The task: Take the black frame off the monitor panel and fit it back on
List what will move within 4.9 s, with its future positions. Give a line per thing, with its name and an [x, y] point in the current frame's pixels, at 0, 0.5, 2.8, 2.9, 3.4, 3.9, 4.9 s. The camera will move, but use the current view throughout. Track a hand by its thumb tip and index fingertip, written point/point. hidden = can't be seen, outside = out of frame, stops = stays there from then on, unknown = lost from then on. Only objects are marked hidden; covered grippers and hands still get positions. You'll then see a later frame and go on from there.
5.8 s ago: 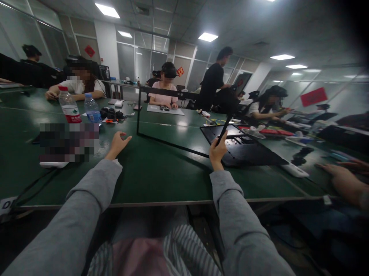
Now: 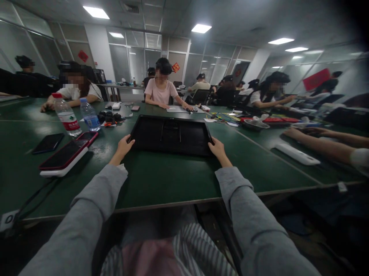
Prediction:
black rectangular monitor frame: [172, 135] [168, 135] [212, 117] [200, 115] [170, 127] [167, 136] [170, 140]
black flat monitor panel: [172, 136] [168, 136] [244, 139] stops
right hand: [208, 143]/[207, 137] [206, 142]/[207, 137] [225, 133]/[232, 122] [224, 132]/[231, 121] [209, 137]/[215, 132] [206, 145]/[205, 139] [245, 146]/[265, 147]

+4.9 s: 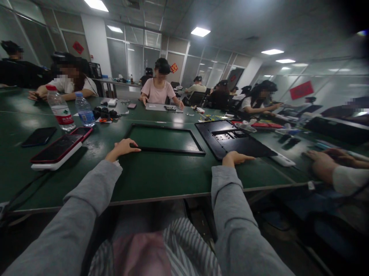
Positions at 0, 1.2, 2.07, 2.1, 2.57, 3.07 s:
black rectangular monitor frame: [164, 139] [167, 123] [166, 130] [165, 130] [162, 131] [163, 132]
black flat monitor panel: [232, 140] [168, 132] [163, 132] stops
left hand: [140, 148]/[134, 145] [138, 141]/[133, 138] [137, 145]/[134, 142] [137, 145]/[134, 142] [139, 145]/[135, 143] [125, 136]/[123, 133]
right hand: [232, 147]/[249, 149] [206, 133]/[211, 128] [200, 140]/[200, 136] [200, 141]/[200, 137] [199, 142]/[199, 139] [196, 139]/[197, 136]

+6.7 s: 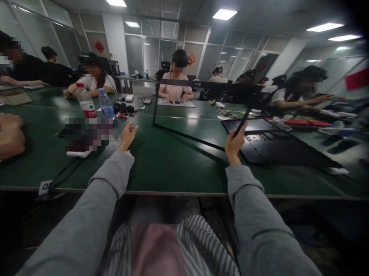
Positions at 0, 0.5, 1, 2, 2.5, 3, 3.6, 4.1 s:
black rectangular monitor frame: hidden [174, 131] [172, 135] [172, 134] [177, 120] [178, 111] [176, 124] [175, 128]
black flat monitor panel: [271, 143] [271, 143] [271, 143] [271, 143] hidden hidden [174, 129] [174, 129]
left hand: [136, 127]/[133, 124] [137, 133]/[136, 131] unknown

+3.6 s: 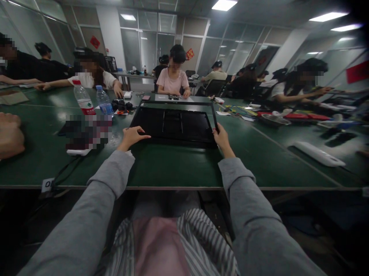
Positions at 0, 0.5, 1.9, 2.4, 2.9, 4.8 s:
black rectangular monitor frame: [175, 120] [175, 125] [172, 125] [172, 126] [176, 129] [247, 113]
black flat monitor panel: [174, 126] [174, 126] [172, 125] [172, 127] [176, 130] [261, 136]
left hand: [150, 137]/[144, 134] [150, 138]/[144, 139] [134, 131]/[133, 128] [135, 129]/[133, 131] [136, 129]/[133, 131] [127, 131]/[125, 135]
right hand: [212, 128]/[214, 123] [213, 132]/[214, 125] [211, 133]/[212, 128] [210, 134]/[211, 128] [211, 133]/[212, 129] [243, 129]/[259, 116]

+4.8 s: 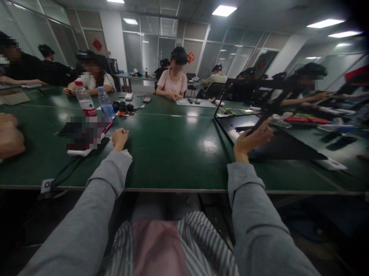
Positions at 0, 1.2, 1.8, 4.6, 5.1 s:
black rectangular monitor frame: [248, 115] [175, 129] [174, 134] [174, 104] [180, 114]
black flat monitor panel: [265, 140] [265, 140] [265, 140] [205, 126] [180, 128]
left hand: [128, 132]/[125, 135] [137, 133]/[137, 133] [138, 135]/[138, 135] [148, 126]/[142, 128] [151, 132]/[145, 130]
right hand: [244, 131]/[260, 118] [214, 138]/[213, 133] [213, 140]/[211, 135] [219, 135]/[224, 125] [225, 129]/[224, 128]

